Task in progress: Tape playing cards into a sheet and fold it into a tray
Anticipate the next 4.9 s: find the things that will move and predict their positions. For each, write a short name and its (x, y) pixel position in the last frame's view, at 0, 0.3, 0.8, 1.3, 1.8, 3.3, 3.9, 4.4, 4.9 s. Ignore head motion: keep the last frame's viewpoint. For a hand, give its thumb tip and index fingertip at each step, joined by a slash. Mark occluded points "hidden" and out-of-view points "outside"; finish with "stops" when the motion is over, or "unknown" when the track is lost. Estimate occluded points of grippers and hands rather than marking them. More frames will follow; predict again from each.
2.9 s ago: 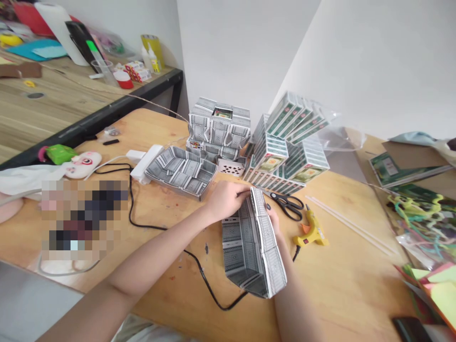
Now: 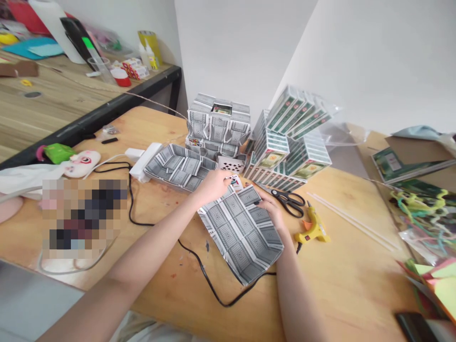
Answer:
playing-card tray under construction: (241, 234) (241, 234) (242, 237) (243, 239) (244, 241) stops
left hand: (229, 181)/(228, 187) (230, 182)/(229, 189) (232, 188)/(239, 188) (236, 190)/(237, 190) (234, 191)/(236, 191) (237, 189)/(241, 191) (237, 192)/(236, 197) stops
right hand: (258, 203)/(249, 190) (256, 203)/(248, 191) (253, 200)/(246, 192) (250, 200)/(244, 196) (252, 201)/(245, 194) (251, 199)/(247, 194) (251, 200)/(245, 195) (250, 201)/(247, 201) (248, 201)/(249, 204)

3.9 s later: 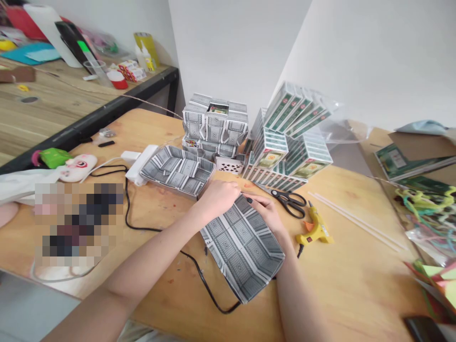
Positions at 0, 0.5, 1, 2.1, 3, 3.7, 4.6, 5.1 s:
playing-card tray under construction: (242, 247) (240, 249) (239, 246) (238, 242) (238, 228) stops
left hand: (235, 194)/(235, 199) (234, 194)/(239, 197) (231, 192)/(237, 197) (233, 192)/(237, 196) (227, 186)/(239, 175) (232, 168)/(237, 172) (221, 163)/(238, 170) (233, 173)/(241, 174)
right hand: (249, 202)/(244, 197) (248, 203)/(246, 203) (247, 203)/(248, 206) (247, 198)/(244, 197) (248, 204)/(242, 192) (258, 198)/(249, 184) (265, 202)/(258, 191) (271, 193)/(260, 185)

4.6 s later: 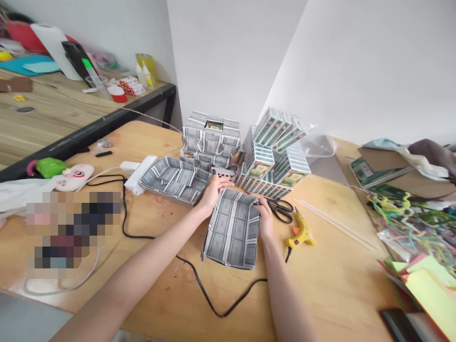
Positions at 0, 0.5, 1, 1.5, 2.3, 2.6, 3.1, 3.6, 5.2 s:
left hand: (217, 173)/(232, 180) (228, 182)/(235, 183) (230, 188)/(233, 195) (210, 195)/(218, 195) (108, 226)/(105, 210) (108, 221)/(94, 209) (110, 219)/(90, 211) (117, 217)/(89, 199) (86, 225)/(79, 217)
right hand: (257, 208)/(251, 198) (262, 200)/(252, 193) (254, 200)/(249, 198) stops

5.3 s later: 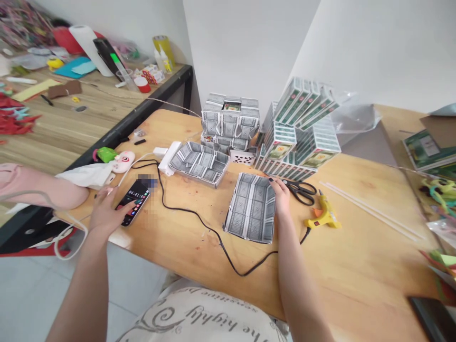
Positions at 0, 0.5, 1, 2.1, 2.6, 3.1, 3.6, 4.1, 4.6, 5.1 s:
left hand: (133, 199)/(125, 190) (135, 198)/(120, 188) (179, 188)/(181, 180) (248, 171)/(256, 170) (249, 170)/(255, 172) (245, 172)/(250, 171) (210, 193)/(213, 185) (142, 218)/(122, 201) (141, 213)/(128, 199) (143, 204)/(130, 193)

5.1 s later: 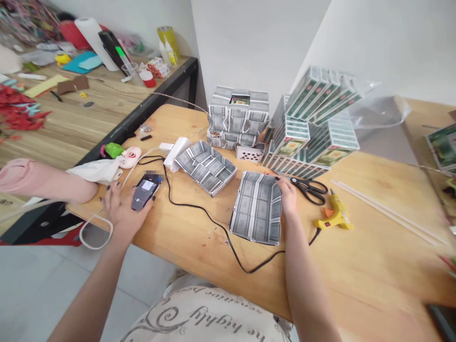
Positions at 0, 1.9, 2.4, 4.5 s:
left hand: (150, 200)/(137, 188) (153, 207)/(135, 193) (150, 211)/(139, 195) (137, 192)/(131, 194)

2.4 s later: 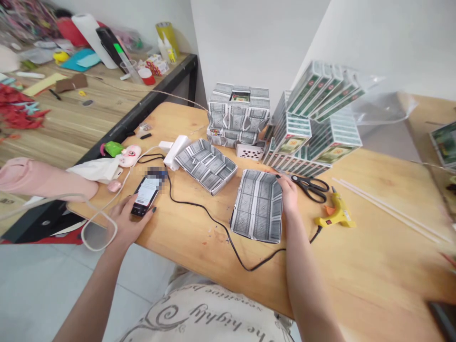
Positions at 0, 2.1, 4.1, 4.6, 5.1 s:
left hand: (151, 210)/(139, 193) (137, 191)/(131, 192) (143, 186)/(140, 186) (136, 191)/(134, 189) (134, 197)/(133, 189)

